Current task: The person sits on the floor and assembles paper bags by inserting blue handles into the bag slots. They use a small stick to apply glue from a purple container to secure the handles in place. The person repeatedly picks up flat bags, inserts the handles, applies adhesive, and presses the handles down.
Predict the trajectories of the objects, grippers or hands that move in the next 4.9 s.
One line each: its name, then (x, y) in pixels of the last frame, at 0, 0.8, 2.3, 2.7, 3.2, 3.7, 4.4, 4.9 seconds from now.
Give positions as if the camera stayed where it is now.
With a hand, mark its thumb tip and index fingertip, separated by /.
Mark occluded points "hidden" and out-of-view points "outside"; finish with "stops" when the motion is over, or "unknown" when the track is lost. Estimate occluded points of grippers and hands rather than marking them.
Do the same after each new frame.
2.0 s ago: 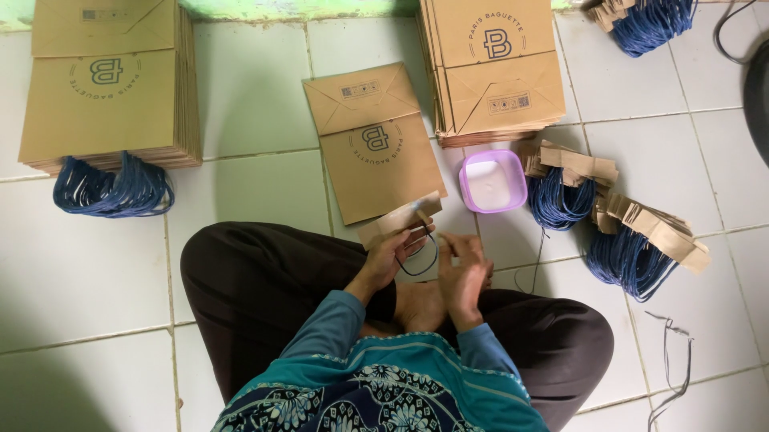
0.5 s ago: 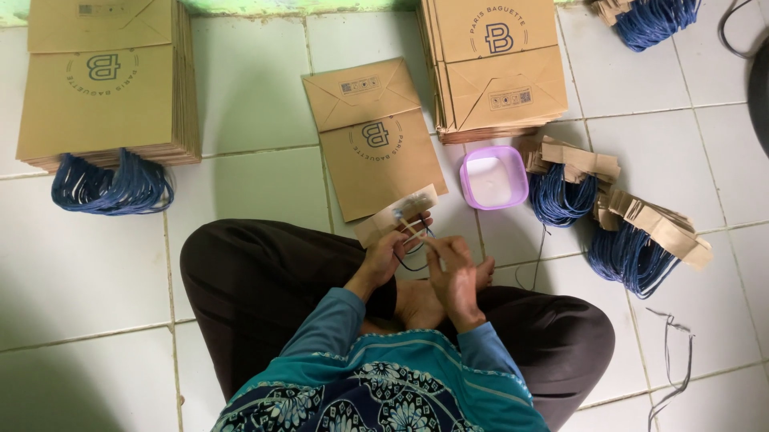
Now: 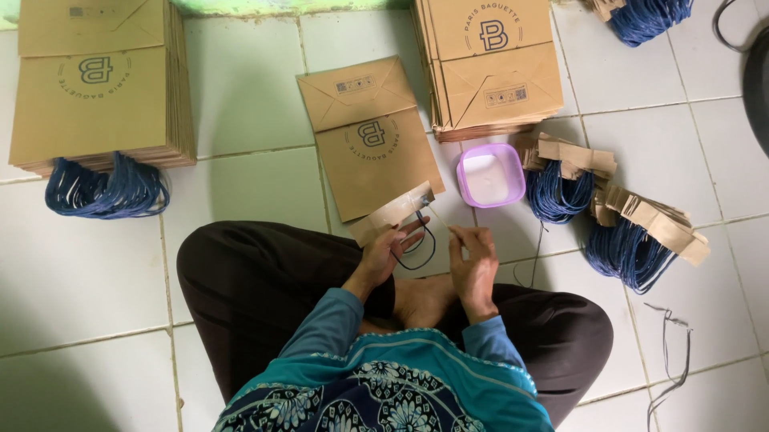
small glue stick: (441, 220) (419, 226) (446, 212) (413, 232) (415, 232) (396, 236) (397, 237) (390, 240)
left hand: (406, 235)/(411, 202) (405, 233)/(407, 201) (404, 238)/(416, 209) (402, 237)/(413, 210) (404, 240)/(409, 205) (409, 241)/(417, 211) (414, 237)/(422, 221) (412, 243)/(424, 227)
right hand: (454, 236)/(450, 229) (434, 243)/(429, 237) (460, 234)/(455, 226) (432, 246)/(429, 241) (434, 245)/(430, 239) (413, 251)/(405, 243) (418, 250)/(412, 244) (409, 252)/(401, 245)

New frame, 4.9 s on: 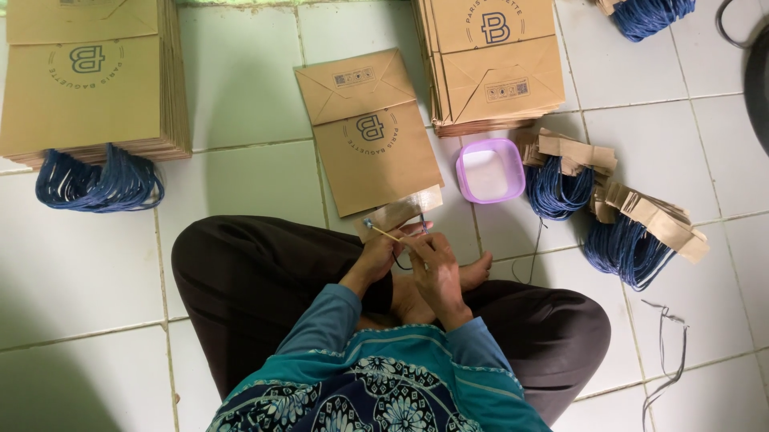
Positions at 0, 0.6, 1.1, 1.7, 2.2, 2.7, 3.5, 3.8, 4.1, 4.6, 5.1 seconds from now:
small glue stick: (388, 235) (401, 235) (400, 234) (401, 235) (424, 218) (415, 223) (396, 229) (390, 237) (437, 209) (488, 191) (484, 191)
left hand: (410, 238)/(423, 222) (421, 236)/(426, 219) (412, 243)/(426, 220) (410, 246)/(418, 206) (409, 248)/(418, 204) (410, 245)/(421, 207) (427, 228)/(423, 224) (426, 224)/(428, 224) (414, 233)/(416, 216) stops
right hand: (407, 247)/(399, 240) (422, 241)/(415, 239) (421, 244)/(416, 241) (420, 246)/(415, 241) (442, 234)/(438, 230) (433, 235)/(432, 233) (416, 242)/(410, 237) (408, 244)/(402, 242) (452, 224)/(447, 220) (498, 195)/(497, 195) (497, 199)/(495, 197)

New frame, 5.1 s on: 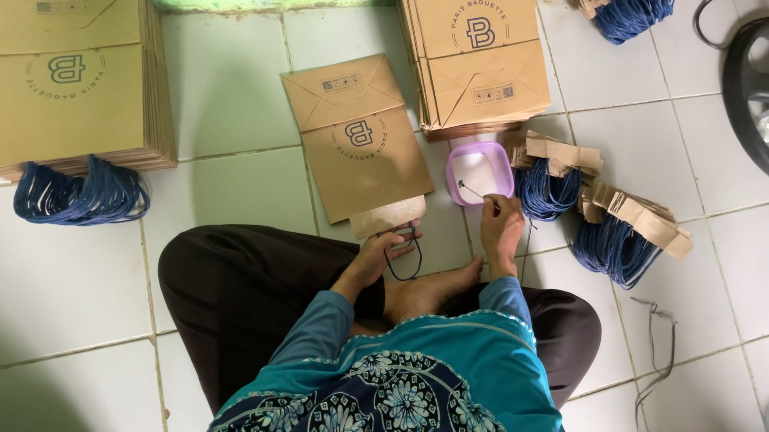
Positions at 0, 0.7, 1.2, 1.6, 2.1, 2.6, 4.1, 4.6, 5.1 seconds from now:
small glue stick: (477, 193) (407, 233) (382, 243) (392, 234) (397, 231) (404, 233) (400, 236) (418, 230) (391, 233)
left hand: (403, 239)/(410, 215) (407, 238)/(408, 222) (415, 228)/(421, 232) (414, 235)/(411, 231) (413, 228)/(416, 228) (410, 229)/(410, 223) (408, 238)/(408, 224) (407, 238)/(406, 215) (406, 240)/(406, 222)
right hand: (490, 201)/(488, 199) (428, 241)/(428, 237) (402, 248)/(400, 245) (412, 240)/(408, 237) (419, 238)/(416, 236) (425, 240)/(424, 238) (422, 240)/(420, 239) (438, 236)/(436, 235) (411, 237)/(409, 235)

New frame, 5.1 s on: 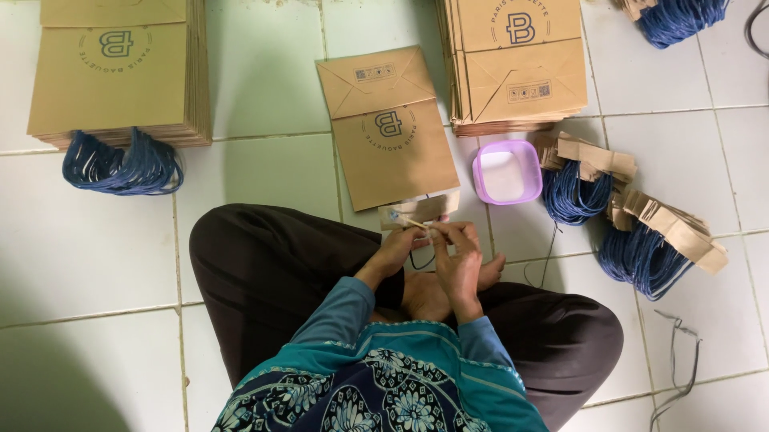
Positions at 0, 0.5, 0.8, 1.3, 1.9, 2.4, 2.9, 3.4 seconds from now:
blue cord handle with brown paper strip: (419, 210) (418, 211) (411, 209) (408, 206) (430, 196) (459, 187) (500, 185) (423, 211)
small glue stick: (415, 223) (408, 224) (490, 193) (514, 193) stops
left hand: (427, 233)/(428, 215) (428, 229)/(431, 221) (425, 230)/(424, 205) (419, 224)/(432, 201) (412, 214)/(417, 203) (412, 214)/(424, 206) (396, 191)/(391, 180) (394, 191)/(395, 185)
right hand: (434, 229)/(432, 226) (424, 232)/(422, 229) (502, 211)/(502, 210) (450, 220)/(452, 215) (455, 222)/(456, 220) (477, 218)/(480, 212) (518, 216)/(519, 213) (450, 230)/(452, 226)

